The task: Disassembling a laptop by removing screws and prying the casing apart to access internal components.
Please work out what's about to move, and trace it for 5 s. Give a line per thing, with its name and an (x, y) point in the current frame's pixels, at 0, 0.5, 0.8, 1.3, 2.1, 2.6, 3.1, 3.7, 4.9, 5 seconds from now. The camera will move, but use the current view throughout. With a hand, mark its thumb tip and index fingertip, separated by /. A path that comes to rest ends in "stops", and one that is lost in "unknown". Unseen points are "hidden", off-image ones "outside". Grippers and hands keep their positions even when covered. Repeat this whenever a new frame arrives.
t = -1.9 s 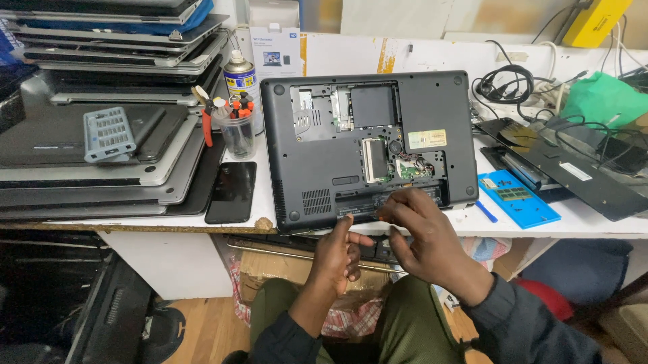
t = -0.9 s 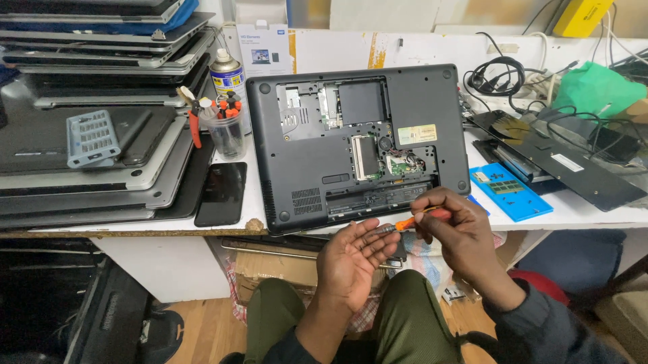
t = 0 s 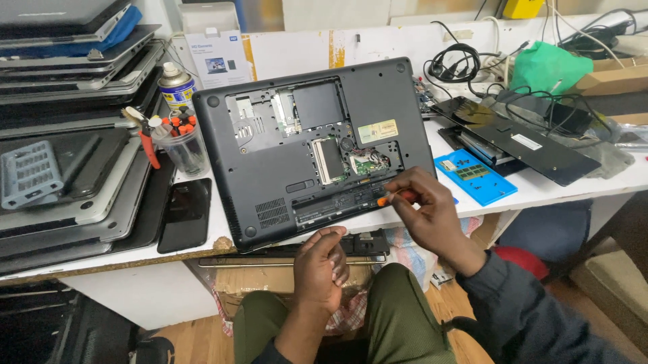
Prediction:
orange-handled screwdriver: (388, 200) (381, 203) (369, 211) (366, 209) (364, 205) (366, 197) (370, 199) (364, 201) (368, 202) (372, 201)
left hand: (338, 233)/(343, 231) (338, 238)/(332, 214) (335, 238)/(332, 215) (333, 239)/(331, 215) (333, 242)/(331, 215) (333, 241)/(332, 214) (331, 241)/(333, 214) (332, 244)/(332, 214) stops
right hand: (392, 194)/(389, 192) (385, 202)/(381, 199) (390, 215)/(369, 214) (398, 215)/(365, 210) (387, 219)/(364, 211) (373, 199)/(364, 194) (385, 207)/(368, 201) (374, 211)/(363, 202) (380, 214)/(369, 202) (378, 209)/(370, 201)

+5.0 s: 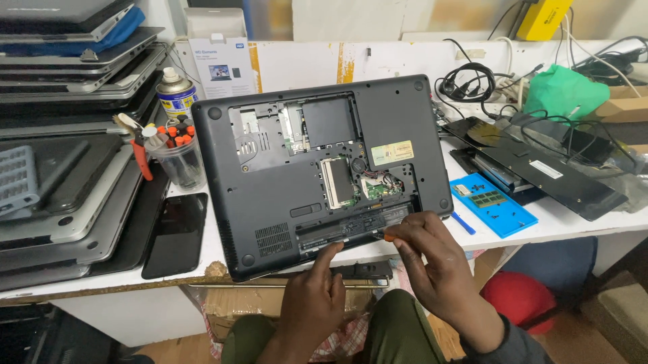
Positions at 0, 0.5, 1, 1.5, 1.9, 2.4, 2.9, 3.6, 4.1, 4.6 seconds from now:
right hand: (399, 245)/(388, 234) (405, 257)/(383, 252) (398, 249)/(384, 244) (400, 254)/(383, 247) (400, 246)/(386, 234) (408, 253)/(390, 256) (401, 246)/(390, 244) (405, 246)/(393, 246) (404, 247)/(393, 246) (404, 252)/(388, 240)

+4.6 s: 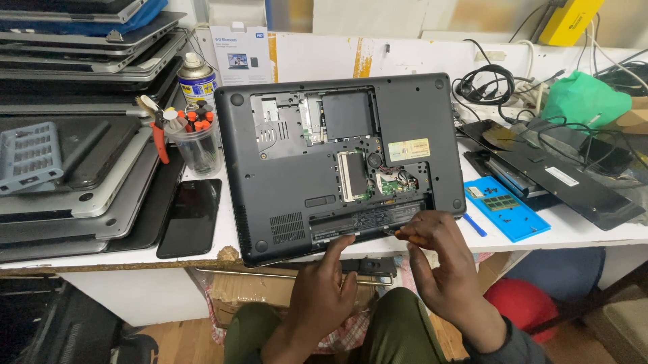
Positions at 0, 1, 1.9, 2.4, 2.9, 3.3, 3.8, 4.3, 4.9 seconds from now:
orange-handled screwdriver: (404, 234) (409, 232) (407, 233) (401, 231) (404, 234) (414, 231) (456, 243) (469, 247) (461, 222)
left hand: (354, 277)/(352, 236) (356, 278)/(352, 235) (356, 278)/(351, 235) (355, 278)/(353, 236) (357, 278)/(352, 235) (361, 279)/(352, 236) (377, 241)/(402, 247) (424, 262)/(426, 253) (387, 247)/(394, 246)
right hand: (418, 248)/(402, 235) (428, 236)/(421, 229) (414, 238)/(418, 230) (412, 245)/(399, 235) (414, 244)/(404, 237) (428, 237)/(419, 232) (470, 236)/(468, 231) (478, 235)/(474, 230) (474, 220)/(463, 215)

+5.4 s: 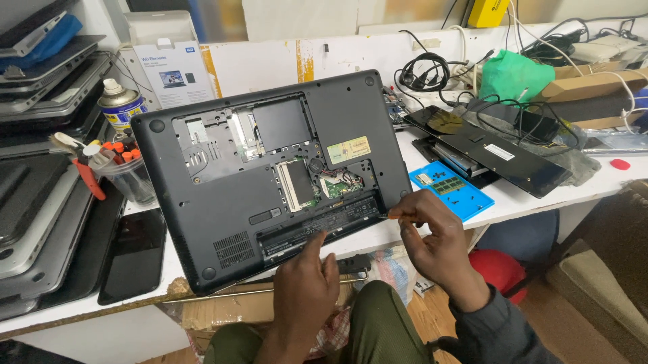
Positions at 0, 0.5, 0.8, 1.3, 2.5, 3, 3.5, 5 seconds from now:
left hand: (332, 258)/(324, 231) (327, 270)/(323, 235) (329, 273)/(323, 234) stops

